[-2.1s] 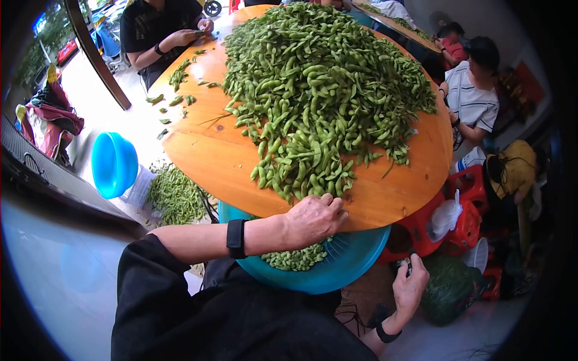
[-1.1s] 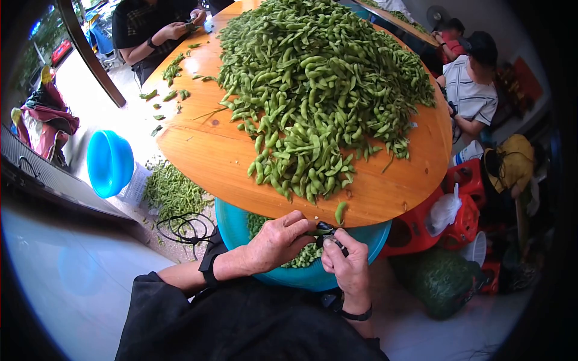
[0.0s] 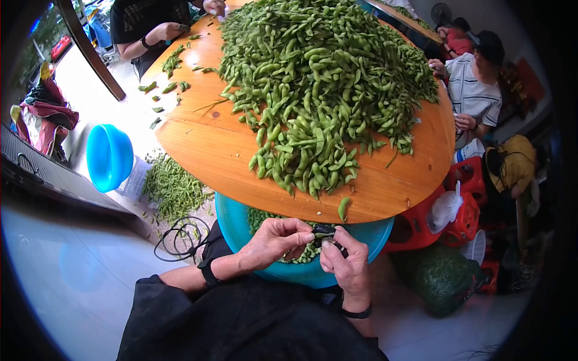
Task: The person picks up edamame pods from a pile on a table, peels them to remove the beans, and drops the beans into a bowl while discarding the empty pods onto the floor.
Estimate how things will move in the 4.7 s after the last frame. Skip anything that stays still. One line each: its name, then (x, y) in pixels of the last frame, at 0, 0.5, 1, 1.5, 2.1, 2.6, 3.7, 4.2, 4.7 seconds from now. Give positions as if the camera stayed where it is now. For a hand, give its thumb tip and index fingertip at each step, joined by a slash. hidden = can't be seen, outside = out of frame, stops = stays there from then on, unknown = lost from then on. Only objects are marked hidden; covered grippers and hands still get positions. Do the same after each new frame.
small black pod-peeling tool: (327, 235) (325, 237) (321, 241) (328, 236) (327, 234) (329, 232) (331, 234) (338, 232) (353, 231)
green edamame pod: (320, 236) (320, 240) (316, 247) (321, 246) (315, 246) (317, 245) (306, 239) (315, 245) (328, 242)
left hand: (310, 235)/(314, 239) (309, 233)/(309, 243) (311, 243)/(305, 262) (315, 244)/(311, 265) (306, 244)/(310, 236) (311, 241)/(312, 241) (313, 245)/(314, 234) (313, 251)/(318, 243) (317, 263)/(324, 254)
right hand: (322, 246)/(318, 243) (321, 248)/(323, 243) (322, 249)/(323, 247) (318, 247)/(321, 242) (322, 241)/(319, 237) (327, 238)/(323, 234) (321, 237)/(325, 233) (327, 239)/(329, 235) (344, 236)/(346, 225)

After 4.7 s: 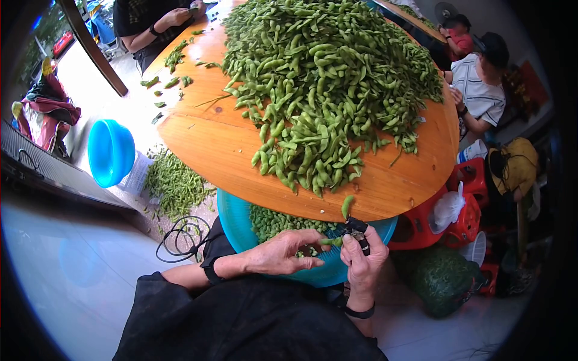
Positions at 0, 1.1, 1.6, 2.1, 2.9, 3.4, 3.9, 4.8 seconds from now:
small black pod-peeling tool: (357, 230) (331, 238) (325, 242) (380, 248) (347, 227) (340, 231) (334, 238) (330, 236)
green edamame pod: (331, 241) (324, 241) (313, 243) (371, 248) hidden hidden hidden hidden
green edamame pod: (347, 206) (347, 206) (347, 206) (347, 206) (334, 222) (332, 228) (321, 235) (312, 229)
left hand: (319, 262)/(327, 253) (315, 240)/(309, 247) (311, 248)/(308, 238) (310, 250)/(323, 233) (327, 229)/(325, 223) (323, 234)/(324, 227) (322, 241)/(318, 230) (309, 228)/(320, 227)
right hand: (348, 235)/(349, 224) (325, 247)/(325, 247) (323, 246)/(326, 247) (374, 257)/(375, 258) (340, 233)/(340, 241) (334, 234)/(330, 237) (324, 243)/(323, 243) (325, 242)/(329, 241)

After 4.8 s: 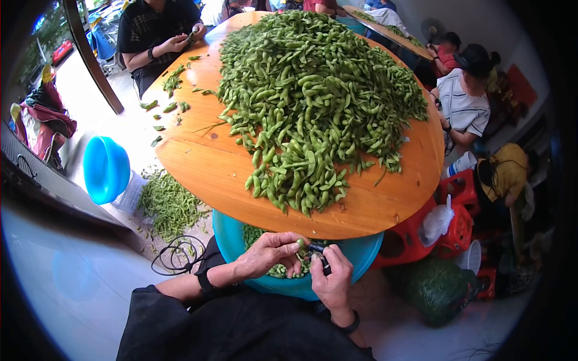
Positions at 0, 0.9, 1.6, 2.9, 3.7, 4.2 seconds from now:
green edamame pod: (302, 245) (304, 258) (308, 257) hidden hidden hidden
left hand: (299, 244)/(310, 244) (299, 255)/(304, 263) (300, 264)/(313, 259) (302, 249)/(300, 244) (309, 255)/(309, 243) (298, 246)/(314, 242)

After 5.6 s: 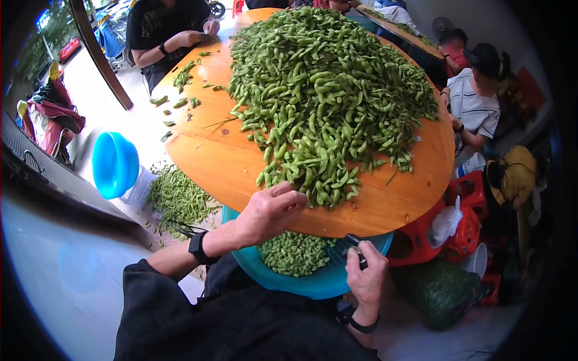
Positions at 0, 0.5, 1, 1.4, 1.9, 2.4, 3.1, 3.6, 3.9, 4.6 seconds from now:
small black pod-peeling tool: (355, 245) (332, 242) (332, 246) (330, 248) (346, 253) (399, 265) (330, 222) (330, 231) (329, 234) (321, 239)
green edamame pod: hidden (321, 242) (323, 251) (323, 252) (331, 254) hidden hidden hidden hidden hidden
green edamame pod: hidden hidden hidden hidden hidden hidden (320, 221) (320, 236) (319, 237) (314, 242)
left hand: (298, 213)/(304, 199) (317, 244)/(318, 246) (319, 247)/(319, 253) (323, 253)/(316, 247) (307, 271)/(313, 262) (278, 203)/(290, 190) (315, 222)/(313, 220) (314, 234)/(314, 238) (323, 240)/(316, 241) (310, 236)/(324, 236)
right hand: (352, 252)/(353, 249) (328, 252)/(324, 249) (329, 254)/(325, 255) (327, 256)/(330, 254) (340, 261)/(341, 261) (394, 270)/(398, 269) (324, 229)/(320, 225) (328, 241)/(325, 241) (326, 244)/(324, 243) (318, 247)/(322, 243)

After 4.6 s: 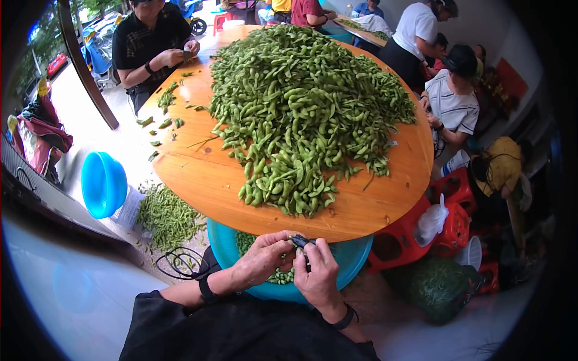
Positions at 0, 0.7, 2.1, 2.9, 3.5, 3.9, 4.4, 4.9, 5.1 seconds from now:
small black pod-peeling tool: (302, 244) (307, 248) (309, 248) (304, 252) (302, 256) (308, 254) (399, 263) (317, 245) (316, 245)
green edamame pod: hidden hidden (298, 245) (297, 255) (296, 257) (299, 257) (391, 261) hidden hidden
green edamame pod: hidden hidden hidden hidden hidden hidden hidden (298, 234) (307, 246)
left hand: (292, 243)/(305, 241) (291, 256)/(306, 251) (291, 251)/(289, 248) (291, 255)/(289, 252) (288, 264)/(298, 242) (289, 264)/(306, 248) (252, 194)/(250, 190) (292, 243)/(293, 241) (302, 255)/(300, 250)
right hand: (299, 252)/(303, 247) (307, 256)/(308, 253) (306, 255)/(305, 262) (301, 261)/(297, 261) (299, 263)/(300, 258) (306, 261)/(308, 260) (394, 269)/(399, 260) (315, 254)/(316, 259) (316, 256)/(316, 261)

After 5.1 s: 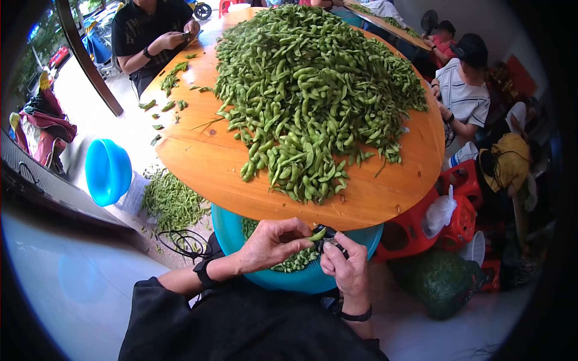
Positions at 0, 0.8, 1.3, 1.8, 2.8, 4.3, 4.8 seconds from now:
small black pod-peeling tool: (326, 235) (318, 250) (324, 246) (312, 250) (416, 259) (399, 258) (417, 258)
green edamame pod: (316, 236) (312, 259) (311, 245) (302, 245) (407, 254) hidden hidden
left hand: (310, 244)/(309, 239) (300, 261)/(303, 262) (311, 257)/(303, 251) (302, 244)/(305, 256) (300, 263)/(311, 259) (326, 251)/(330, 246) (350, 294)/(361, 282)
right hand: (325, 246)/(325, 251) (325, 258)/(315, 255) (319, 250)/(316, 253) (312, 256)/(314, 255) (412, 261)/(415, 256) (396, 259)/(398, 255) (414, 261)/(415, 256)

